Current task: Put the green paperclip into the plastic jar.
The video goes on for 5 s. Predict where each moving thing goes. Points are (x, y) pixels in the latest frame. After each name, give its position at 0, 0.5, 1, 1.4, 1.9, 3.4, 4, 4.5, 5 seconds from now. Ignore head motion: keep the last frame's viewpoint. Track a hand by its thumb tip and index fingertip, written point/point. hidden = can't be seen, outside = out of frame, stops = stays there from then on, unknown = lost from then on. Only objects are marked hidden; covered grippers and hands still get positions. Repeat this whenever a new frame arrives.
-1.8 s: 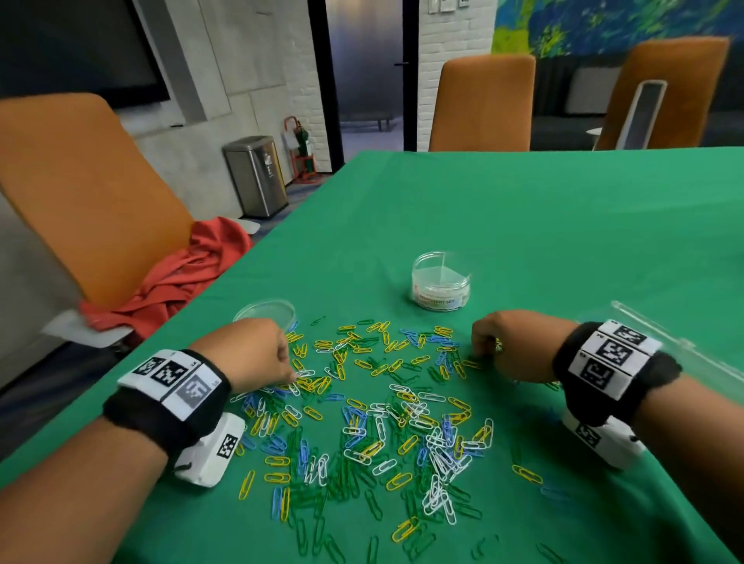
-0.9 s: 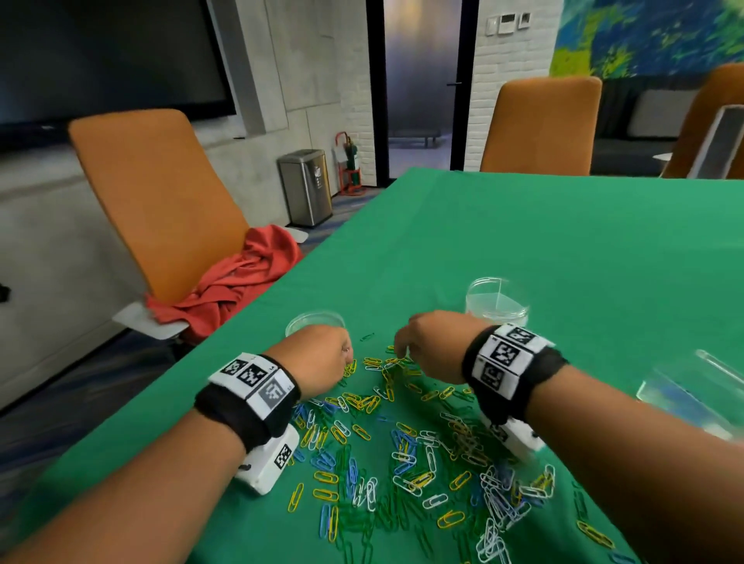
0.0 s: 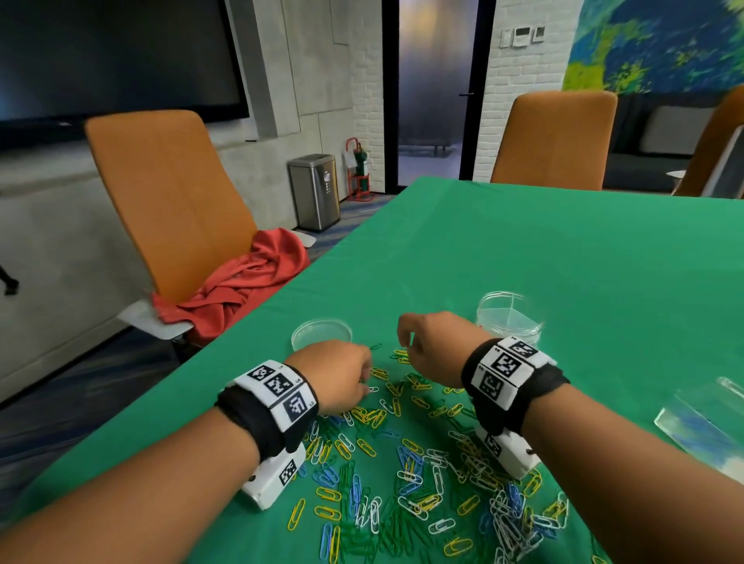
left hand: (370, 383)/(368, 378) (362, 381)/(344, 391) (363, 364)/(346, 374) (360, 366)/(347, 375) (376, 366)/(377, 377) (338, 403)/(339, 406) (268, 399)/(269, 406) (294, 409)/(284, 410) (254, 396)/(257, 401)
right hand: (417, 346)/(403, 349) (403, 391)/(387, 391) (399, 401)/(384, 397) (439, 354)/(434, 354) (529, 299)/(518, 275) (469, 387)/(461, 390) (462, 427)/(433, 429) (441, 416)/(432, 424) (441, 412)/(436, 413)

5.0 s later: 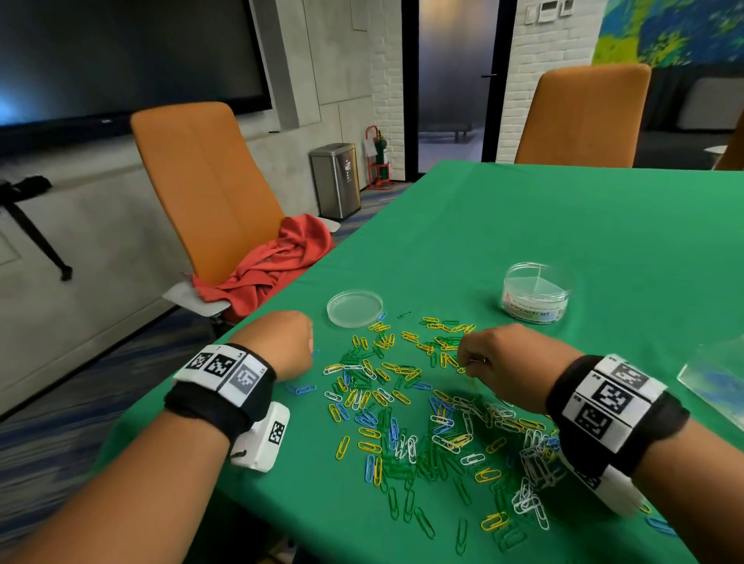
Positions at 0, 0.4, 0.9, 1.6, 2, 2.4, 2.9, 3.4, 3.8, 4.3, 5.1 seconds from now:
white paperclip: hidden hidden hidden hidden hidden hidden (360, 346) (433, 288) (470, 277) (515, 264) hidden
left hand: (298, 352)/(301, 357) (335, 372)/(325, 370) (319, 352)/(332, 364) (312, 347)/(313, 346) (335, 340)/(332, 342) (352, 362)/(344, 357) (351, 349)/(347, 353) (427, 299)/(444, 298) (537, 263)/(557, 255) (514, 262)/(542, 254) (531, 430)/(520, 413)
right hand: (469, 365)/(464, 366) (477, 354)/(476, 360) (393, 381)/(383, 385) (396, 378)/(402, 383) (398, 334)/(384, 345) (372, 362)/(385, 363) (466, 296)/(480, 295) (547, 274)/(555, 273) (567, 269)/(547, 270) (554, 270)/(546, 258) (644, 456)/(605, 452)

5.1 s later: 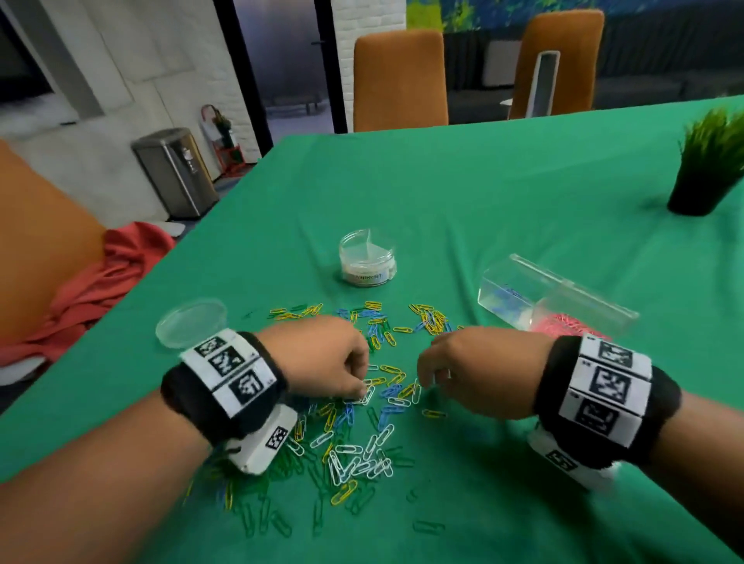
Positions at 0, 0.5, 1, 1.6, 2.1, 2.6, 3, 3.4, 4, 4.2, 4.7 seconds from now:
white paperclip: hidden hidden hidden hidden hidden (335, 361) (327, 329) (348, 255) (358, 239) (367, 246) hidden
left hand: (367, 391)/(357, 378) (348, 366)/(346, 369) (340, 398)/(322, 394) (327, 349)/(334, 362) (332, 375)/(332, 375) (333, 353)/(329, 358) (326, 335)/(325, 338) (343, 261)/(344, 263) (354, 239)/(354, 241) (364, 246)/(368, 242) (330, 277)/(333, 278)
right hand: (450, 380)/(424, 386) (423, 375)/(423, 379) (407, 385)/(406, 377) (400, 359)/(404, 365) (359, 361)/(382, 357) (377, 241)/(378, 243) (370, 239)/(352, 233) (396, 345)/(371, 350) (375, 345)/(376, 345) (380, 337)/(383, 339) (370, 228)/(366, 234)

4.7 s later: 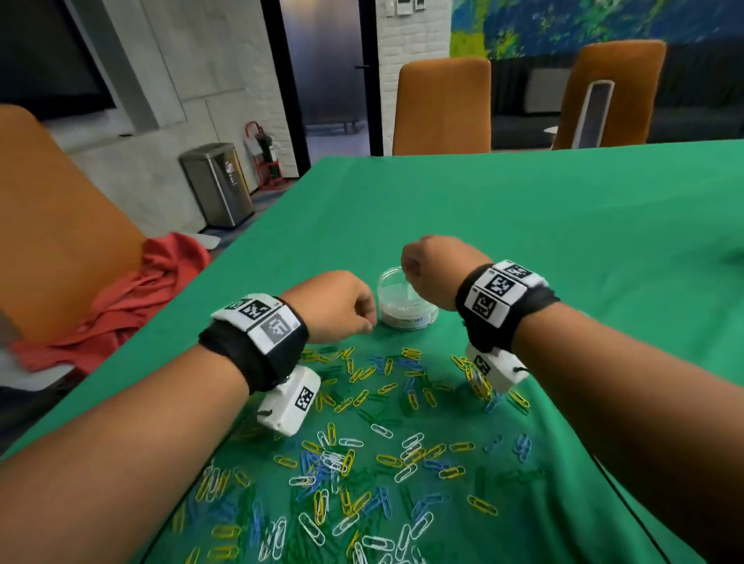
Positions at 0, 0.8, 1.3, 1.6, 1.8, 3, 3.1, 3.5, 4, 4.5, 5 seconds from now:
white paperclip: hidden hidden (333, 469) (330, 455) (282, 405) (327, 320) (360, 305) hidden hidden hidden hidden
left hand: (368, 324)/(371, 325) (338, 423)/(336, 423) (333, 473)/(328, 456) (324, 447)/(317, 454) (286, 394)/(283, 412) (325, 313)/(314, 334) (354, 295)/(346, 310) (406, 272)/(404, 286) (330, 368)/(336, 363) (293, 484)/(310, 465) (282, 467)/(285, 478)
right hand: (414, 271)/(409, 277) (403, 418)/(401, 422) (395, 414)/(400, 418) (385, 447)/(378, 441) (389, 439)/(386, 439) (396, 306)/(409, 262) (393, 306)/(409, 263) (394, 307)/(404, 264) (393, 303)/(410, 264) (319, 416)/(322, 410) (334, 422)/(310, 423)

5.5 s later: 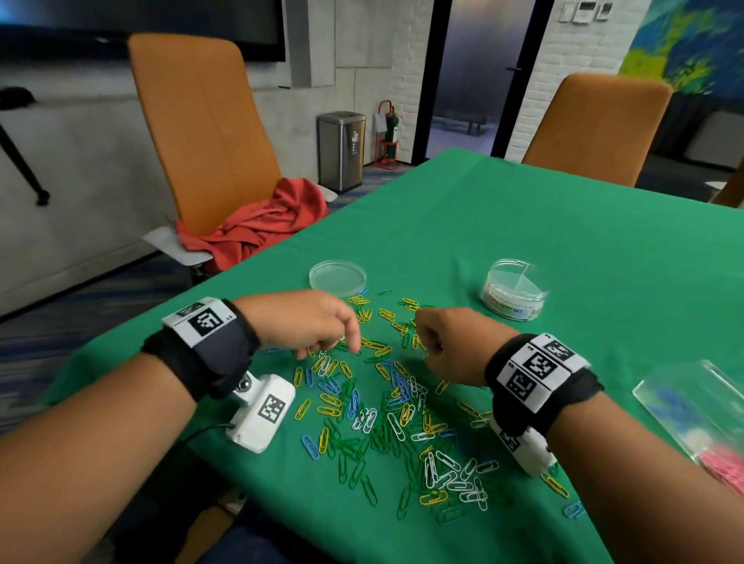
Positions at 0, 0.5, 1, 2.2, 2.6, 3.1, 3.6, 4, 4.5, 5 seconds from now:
left hand: (335, 342)/(356, 349) (358, 399)/(358, 385) (358, 394)/(361, 388) (328, 364)/(328, 370) (366, 407)/(346, 403) (359, 382)/(353, 372) (364, 376)/(355, 368) (362, 362)/(360, 369) (367, 414)/(362, 395) (367, 413)/(366, 391)
right hand: (439, 353)/(434, 350) (409, 380)/(425, 367) (415, 392)/(411, 375) (429, 369)/(446, 368) (442, 363)/(454, 369) (432, 366)/(429, 375) (431, 388)/(429, 390) (478, 336)/(478, 323) (452, 332)/(477, 340) (530, 271)/(541, 280)

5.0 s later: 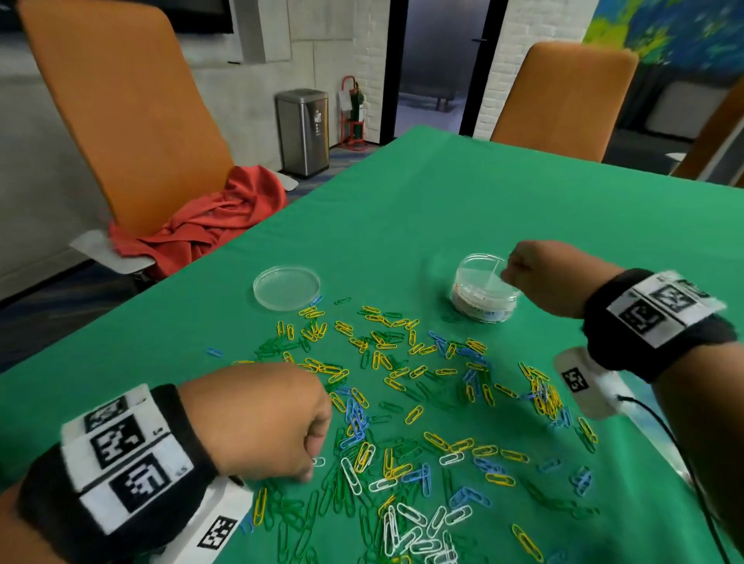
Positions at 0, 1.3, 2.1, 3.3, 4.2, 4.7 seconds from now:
white paperclip: (302, 423) (302, 423) (304, 427) (345, 468) (344, 398) hidden
white paperclip: hidden (459, 458) (457, 463) hidden (585, 419) hidden
left hand: (317, 463)/(316, 432) (489, 276)/(505, 272) (306, 419)/(314, 417) (340, 466)/(342, 459) (366, 376)/(352, 413) (397, 540)/(419, 505)
right hand: (501, 271)/(514, 280) (591, 363)/(576, 356) (468, 473)/(452, 461) (465, 511)/(468, 511) (608, 422)/(565, 406) (432, 543)/(442, 531)

